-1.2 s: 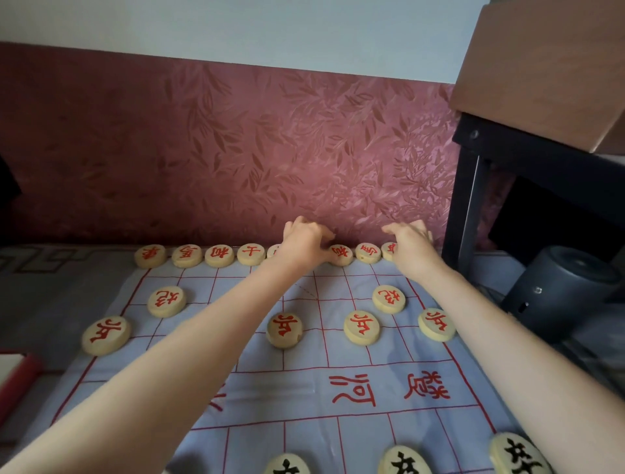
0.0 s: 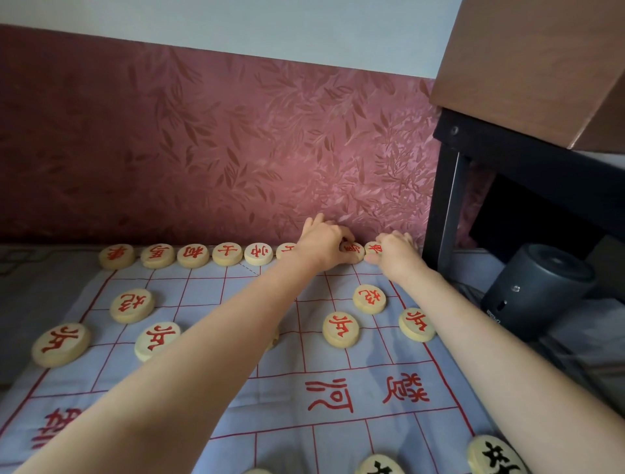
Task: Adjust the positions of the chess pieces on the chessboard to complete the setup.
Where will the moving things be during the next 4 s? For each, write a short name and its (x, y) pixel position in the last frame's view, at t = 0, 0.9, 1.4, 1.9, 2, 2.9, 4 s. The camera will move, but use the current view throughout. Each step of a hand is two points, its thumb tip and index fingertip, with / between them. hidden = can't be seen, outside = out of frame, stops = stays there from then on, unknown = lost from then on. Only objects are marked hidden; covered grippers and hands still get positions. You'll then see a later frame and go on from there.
left hand: (360, 256)/(353, 237) (366, 265)/(352, 239) (357, 253)/(353, 232) (358, 253)/(346, 238) (358, 253)/(346, 237) (359, 252)/(345, 235) (325, 240)/(324, 229)
right hand: (368, 253)/(379, 239) (368, 251)/(386, 237) (377, 251)/(377, 242) (375, 252)/(381, 240) (376, 252)/(381, 240) (371, 251)/(385, 242) (343, 250)/(343, 236)

